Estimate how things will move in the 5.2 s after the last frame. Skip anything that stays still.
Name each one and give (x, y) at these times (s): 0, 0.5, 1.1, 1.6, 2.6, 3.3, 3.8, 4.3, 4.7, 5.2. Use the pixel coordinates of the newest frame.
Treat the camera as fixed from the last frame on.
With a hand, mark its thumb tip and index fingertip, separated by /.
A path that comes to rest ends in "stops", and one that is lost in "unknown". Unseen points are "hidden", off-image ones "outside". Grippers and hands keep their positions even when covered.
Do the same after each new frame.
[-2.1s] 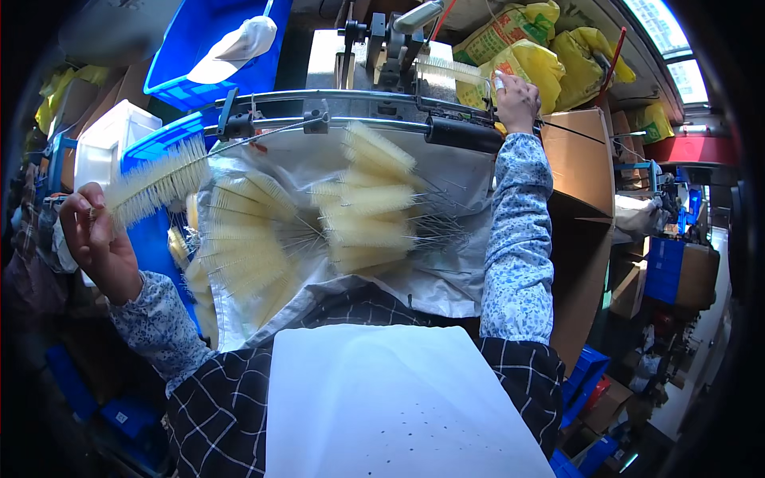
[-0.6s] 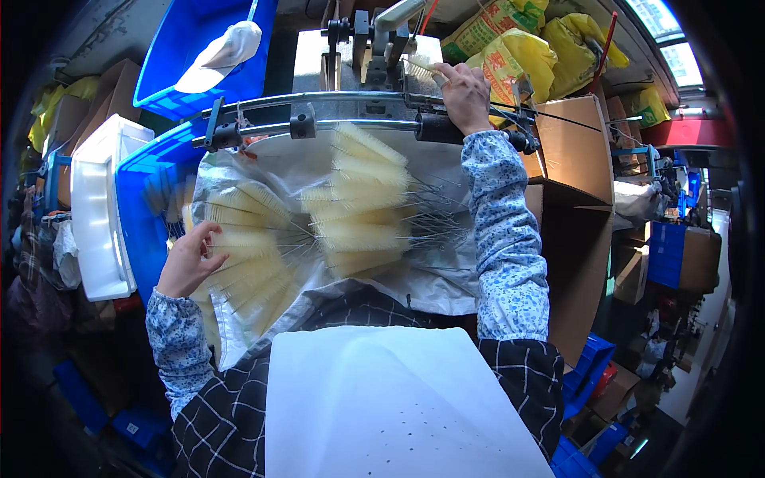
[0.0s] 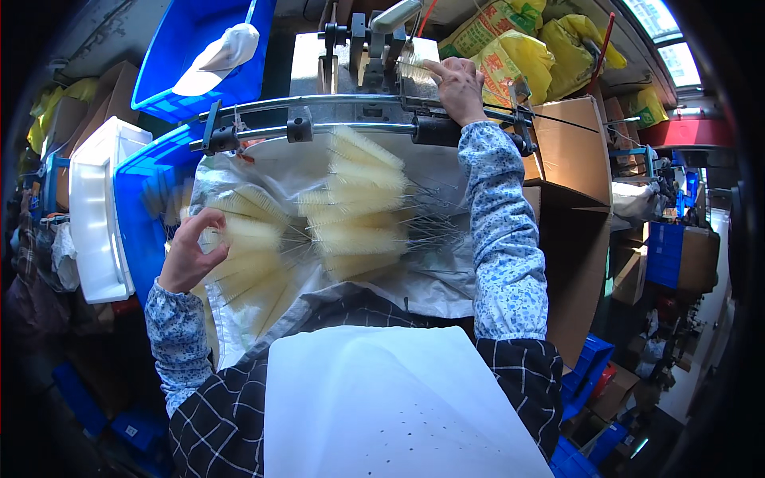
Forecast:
cream bottle brush: (421, 68) (435, 71) (405, 63) (362, 56) (426, 65) hidden hidden hidden hidden hidden
cream bottle brush: (249, 232) (178, 219) (160, 219) (148, 219) (130, 218) (397, 174) (426, 70) (421, 71) (419, 66) (431, 68)
bunch of cream bottle brushes: (356, 220) (356, 220) (356, 220) (356, 220) (356, 220) (356, 220) (357, 225) (346, 230) (341, 224) (341, 224)
sliding carriage with black grip: (441, 130) (441, 130) (419, 128) (374, 122) (442, 129) stops
left hand: (226, 246)/(221, 224) (149, 236)/(132, 212) (130, 238)/(113, 215) (117, 241)/(99, 219) (84, 253)/(72, 220) (360, 193)/(354, 150) (387, 218)/(385, 150) (377, 263)/(388, 190) (237, 278)/(222, 239) (229, 252)/(222, 235)
right hand: (440, 76)/(424, 64) (468, 93)/(480, 73) (443, 86)/(449, 71) (403, 80)/(410, 67) (461, 88)/(468, 74) (473, 176)/(439, 145) (436, 78)/(433, 66) (433, 82)/(430, 70) (431, 68)/(420, 58) (465, 95)/(477, 75)

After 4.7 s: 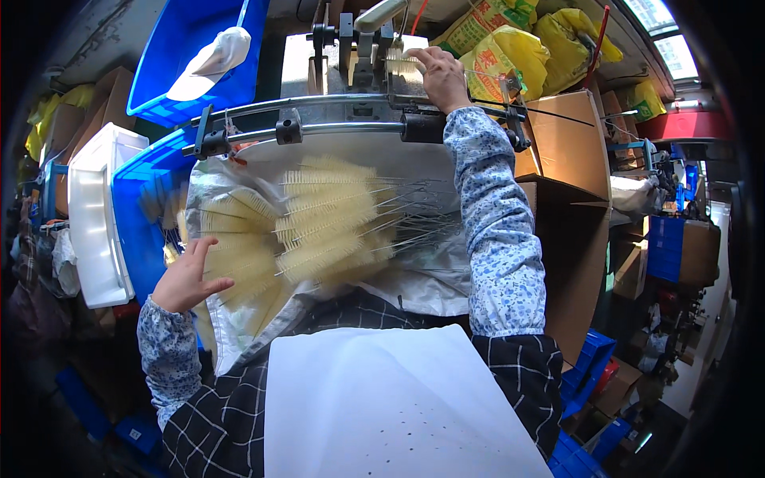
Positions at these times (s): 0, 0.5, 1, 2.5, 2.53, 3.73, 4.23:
cream bottle brush: hidden (239, 244) (148, 239) (132, 218) (138, 215) (412, 69) (405, 63)
sliding carriage with black grip: (430, 127) (430, 127) (414, 124) (439, 125) (437, 125) stops
left hand: (230, 279)/(214, 241) (222, 254)/(215, 237) (104, 258)/(102, 238) (83, 247)/(81, 221) (89, 237)/(89, 211) (240, 291)/(231, 256) (229, 274)/(223, 250)
right hand: (420, 64)/(407, 54) (455, 90)/(467, 70) (437, 84)/(445, 65) (467, 74)/(468, 67) (475, 74)/(475, 68) (432, 83)/(422, 68) (427, 69)/(411, 58)

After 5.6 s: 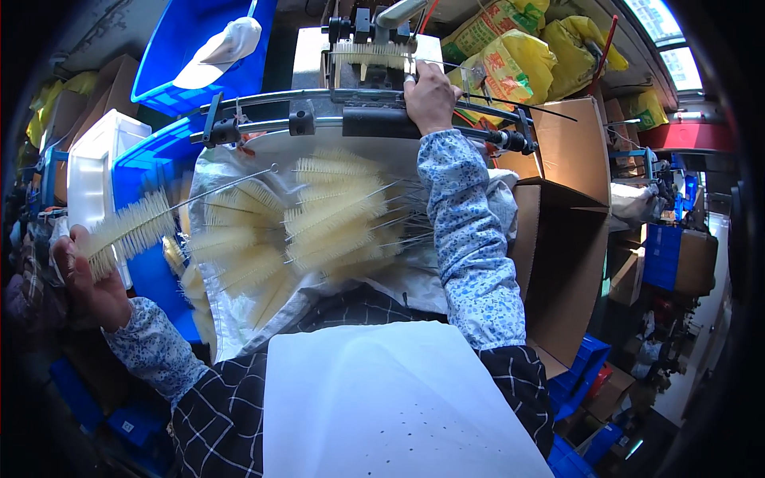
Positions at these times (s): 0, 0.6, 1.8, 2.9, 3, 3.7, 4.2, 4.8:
cream bottle brush: (371, 56) (390, 60) hidden hidden hidden hidden hidden hidden
cream bottle brush: (129, 232) (143, 220) (412, 76) (410, 62) (411, 63) (417, 63) (398, 61) (343, 56)
cream bottle brush: hidden hidden hidden (182, 224) (181, 224) (178, 224) (149, 230) (143, 217)
sliding carriage with black grip: (380, 122) (403, 124) (431, 128) (431, 128) (431, 128) (428, 128) (409, 125) (345, 122)
left hand: (77, 262)/(69, 240) (91, 246)/(84, 225) (250, 234)/(236, 191) (153, 235)/(143, 218) (151, 235)/(140, 217) (148, 230)/(135, 212) (112, 243)/(101, 226) (95, 237)/(86, 219)
right hand: (410, 80)/(419, 65) (431, 83)/(437, 68) (425, 98)/(417, 80) (432, 68)/(413, 58) (437, 70)/(418, 60) (452, 88)/(462, 70) (433, 85)/(441, 68) (382, 78)/(391, 63)

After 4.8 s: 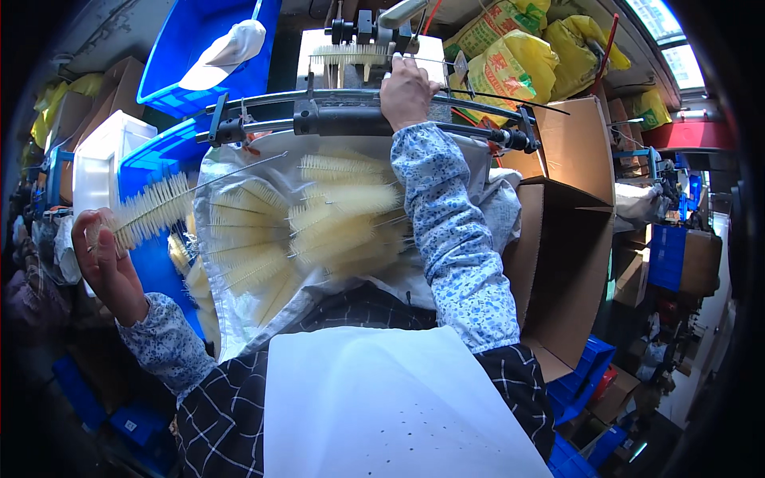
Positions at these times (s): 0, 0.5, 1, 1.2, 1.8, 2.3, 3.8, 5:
cream bottle brush: (350, 56) (434, 61) (439, 85) (419, 104) (370, 151) stops
cream bottle brush: (148, 213) (150, 190) (298, 147) (379, 144) (424, 67) (420, 63) (376, 57) (457, 66)
cream bottle brush: hidden hidden hidden hidden (258, 198) (260, 205) (153, 199) (225, 153)
sliding carriage with black grip: (354, 121) (447, 126) (438, 128) (438, 128) (438, 128) (438, 128) (384, 122) (441, 127)
left hand: (99, 232)/(89, 214) (101, 214)/(100, 194) (225, 144)/(224, 111) (356, 151)/(343, 124) (239, 202)/(235, 174) (252, 216)/(246, 194) (115, 220)/(103, 200) (171, 160)/(166, 136)
right hand: (391, 77)/(399, 62) (476, 84)/(477, 70) (507, 117)/(500, 104) (409, 150)/(390, 132) (440, 83)/(431, 68) (431, 70)/(421, 61) (415, 80)/(422, 65) (505, 87)/(503, 77)

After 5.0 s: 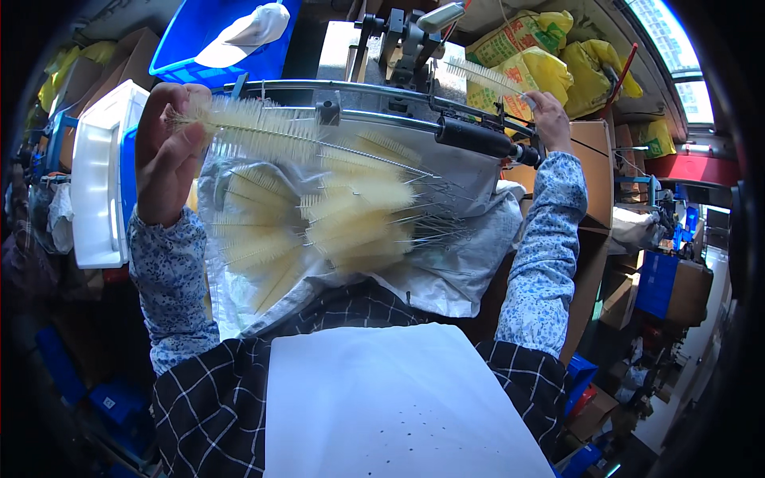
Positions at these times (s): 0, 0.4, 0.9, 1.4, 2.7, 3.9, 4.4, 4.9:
cream bottle brush: (480, 75) (444, 98) (377, 145) stops
cream bottle brush: (253, 128) (402, 122) (450, 77) (446, 71) (458, 73) (384, 53) (411, 58) (467, 72)
cream bottle brush: hidden hidden (263, 187) (266, 190) (234, 182) (212, 179) (188, 172) (197, 134)
sliding carriage with black grip: (475, 137) (475, 137) (475, 137) (475, 137) (470, 136) (387, 120) (421, 125) (473, 138)
left hand: (193, 127)/(190, 100) (387, 131)/(383, 99) (242, 194)/(237, 167) (251, 198)/(250, 183) (197, 185)/(192, 166) (169, 179)/(169, 163) (141, 171)/(144, 158) (127, 139)/(139, 114)
right hand: (527, 102)/(526, 93) (429, 140)/(419, 112) (468, 94)/(463, 79) (463, 86)/(459, 72) (488, 99)/(501, 83) (423, 79)/(431, 68) (453, 88)/(459, 74) (516, 92)/(517, 83)

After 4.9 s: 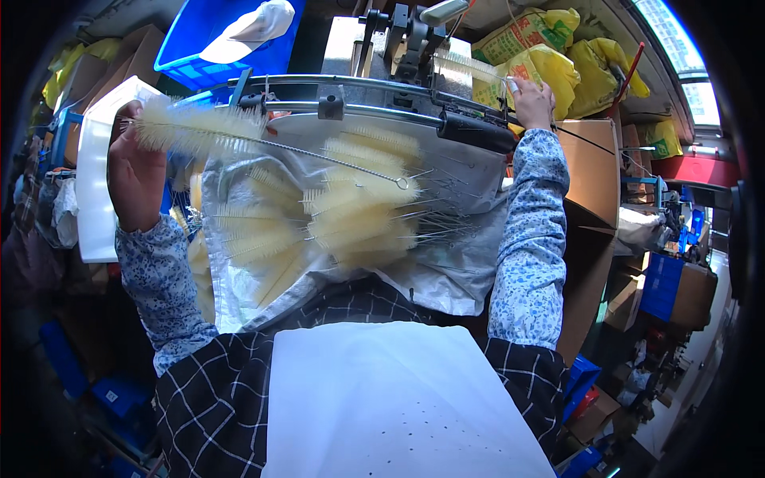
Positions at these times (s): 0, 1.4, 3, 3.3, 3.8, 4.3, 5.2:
cream bottle brush: (469, 67) (381, 143) hidden hidden hidden hidden hidden
cream bottle brush: (197, 129) (447, 69) (436, 55) (428, 56) (415, 57) (428, 61) (428, 59)
sliding carriage with black grip: (476, 133) (462, 128) (451, 127) (443, 125) (429, 122) (417, 120) (423, 121)
left hand: (127, 134)/(139, 110) (229, 216)/(225, 199) (233, 197)/(233, 159) (480, 133)/(502, 91) (521, 166)/(556, 126) (523, 164)/(551, 125) (556, 177)/(548, 125)
right hand: (519, 87)/(519, 77) (465, 84)/(458, 71) (462, 70)/(446, 58) (458, 78)/(449, 65) (445, 71)/(435, 59) (472, 91)/(489, 68) (466, 91)/(477, 76)

